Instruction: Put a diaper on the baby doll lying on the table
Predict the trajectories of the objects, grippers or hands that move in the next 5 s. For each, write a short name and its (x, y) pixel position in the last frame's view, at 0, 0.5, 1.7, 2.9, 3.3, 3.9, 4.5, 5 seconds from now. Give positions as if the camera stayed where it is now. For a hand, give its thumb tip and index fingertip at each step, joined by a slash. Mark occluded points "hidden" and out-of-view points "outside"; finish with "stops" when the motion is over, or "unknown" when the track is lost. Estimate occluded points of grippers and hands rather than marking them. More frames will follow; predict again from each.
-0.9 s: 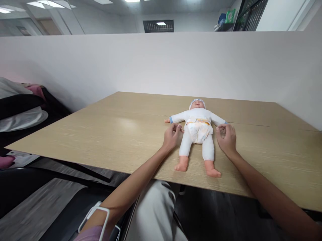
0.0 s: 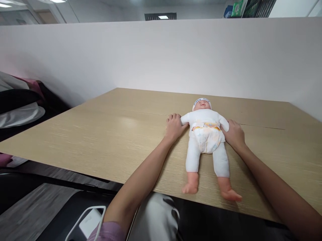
baby doll in white outfit: (206, 131) (207, 131) (205, 131) outside hidden hidden outside outside
right hand: (221, 125)/(223, 124) (221, 125)/(223, 124) (220, 124)/(222, 124) outside outside outside unknown

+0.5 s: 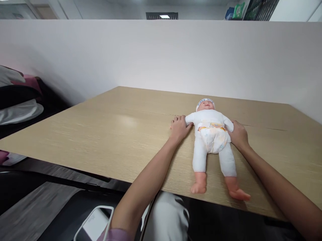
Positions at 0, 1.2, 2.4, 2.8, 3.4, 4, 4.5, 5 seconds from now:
baby doll in white outfit: (211, 132) (210, 131) outside hidden hidden outside outside hidden
right hand: (225, 126)/(227, 125) (224, 125)/(226, 124) outside outside outside unknown

